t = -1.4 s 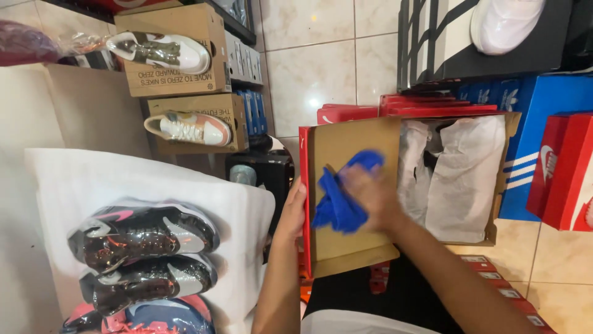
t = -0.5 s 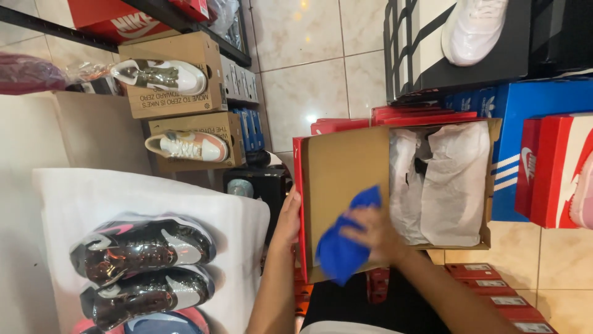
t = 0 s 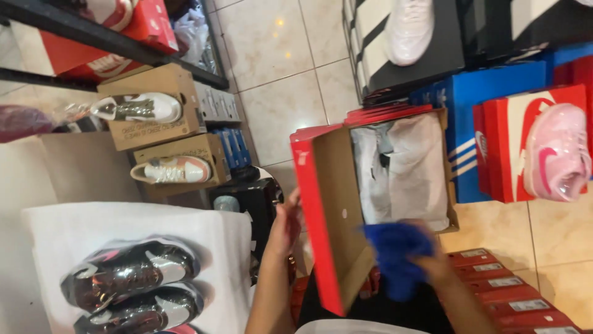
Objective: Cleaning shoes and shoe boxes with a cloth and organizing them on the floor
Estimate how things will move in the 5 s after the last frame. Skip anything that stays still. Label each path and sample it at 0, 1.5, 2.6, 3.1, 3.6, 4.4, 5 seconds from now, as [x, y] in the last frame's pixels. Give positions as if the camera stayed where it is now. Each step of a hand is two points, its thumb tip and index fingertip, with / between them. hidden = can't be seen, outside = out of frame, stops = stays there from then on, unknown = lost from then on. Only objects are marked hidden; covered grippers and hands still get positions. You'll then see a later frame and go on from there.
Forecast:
blue cloth: [398, 255] outside outside outside outside outside outside
red Puma shoe box: [380, 190] outside outside outside outside outside outside
left hand: [287, 202]/[308, 184] outside outside outside outside outside outside
right hand: [408, 259]/[407, 234] outside outside outside outside outside outside

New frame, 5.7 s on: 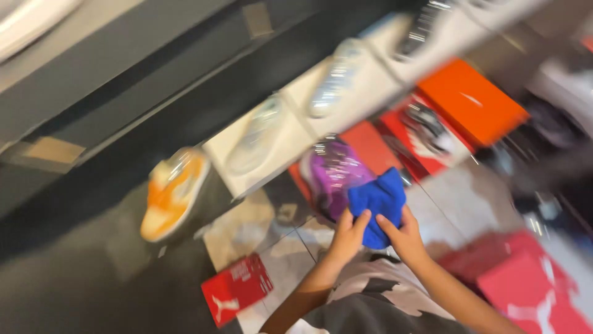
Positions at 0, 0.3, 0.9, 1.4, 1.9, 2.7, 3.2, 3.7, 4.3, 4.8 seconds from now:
blue cloth: [377, 204] [464, 230] [575, 292] outside outside outside outside outside outside outside
red Puma shoe box: hidden [564, 287] [564, 287] [564, 287] [512, 331] [527, 315] outside outside outside outside
left hand: [369, 215]/[369, 203] [457, 235]/[448, 208] [563, 290]/[571, 273] [528, 268]/[520, 265] [503, 312]/[493, 306] [509, 280]/[495, 269] [543, 292]/[533, 287] [533, 324]/[554, 307] outside outside
right hand: [380, 219]/[386, 202] [460, 241]/[470, 231] [574, 301]/[585, 298] outside outside outside outside outside outside outside

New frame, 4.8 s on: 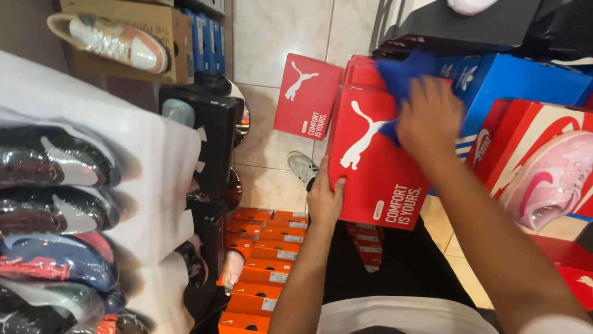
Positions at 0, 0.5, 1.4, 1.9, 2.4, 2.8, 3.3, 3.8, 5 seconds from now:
blue cloth: [400, 85] [384, 93] [416, 132] [433, 163] [421, 216] [348, 221] [324, 251] [322, 164] [307, 100]
red Puma shoe box: [385, 158] [370, 151] [353, 159] [387, 168] [385, 164] [389, 155] [391, 158] [368, 124] [361, 120]
left hand: [340, 176]/[327, 157] [334, 173]/[316, 157] [325, 185]/[309, 169] [356, 173]/[323, 157] [351, 172]/[315, 160] [354, 164]/[320, 149] [358, 167]/[325, 146] [313, 183]/[311, 172] [307, 105]/[304, 93]
right hand: [397, 104]/[405, 87] [393, 82]/[393, 74] [404, 154]/[417, 127] [438, 152]/[431, 139] [435, 213]/[427, 213] [412, 212]/[408, 200] [331, 235]/[319, 234] [337, 183]/[331, 169] [362, 125]/[399, 104]

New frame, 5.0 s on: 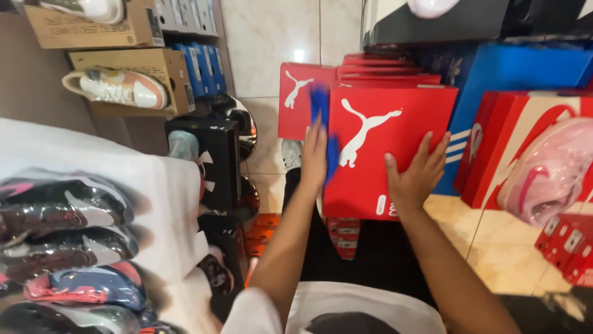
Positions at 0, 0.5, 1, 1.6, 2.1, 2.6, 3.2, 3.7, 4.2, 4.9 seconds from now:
blue cloth: [323, 130] [306, 178] [263, 312] [274, 265] [252, 234] [264, 227] [305, 181] [303, 171] [409, 275] [348, 312]
red Puma shoe box: [385, 151] [375, 182] [361, 313] [326, 288] [326, 276] [321, 259] [310, 256] [303, 257] [325, 246] [304, 230]
left hand: [324, 136]/[320, 121] [311, 173]/[295, 155] outside/[218, 280] [225, 283]/[219, 241] [224, 270]/[210, 232] [219, 259]/[207, 223] [210, 257]/[201, 218] [209, 263]/[194, 224] [281, 247]/[264, 202] [280, 245]/[256, 211]
right hand: [386, 156]/[428, 134] [421, 178]/[446, 150] outside/[277, 305] [275, 287]/[271, 258] [253, 271]/[243, 242] [267, 256]/[252, 228] [286, 208]/[290, 179] [286, 192]/[289, 165] [405, 280]/[414, 256] [338, 301]/[351, 271]

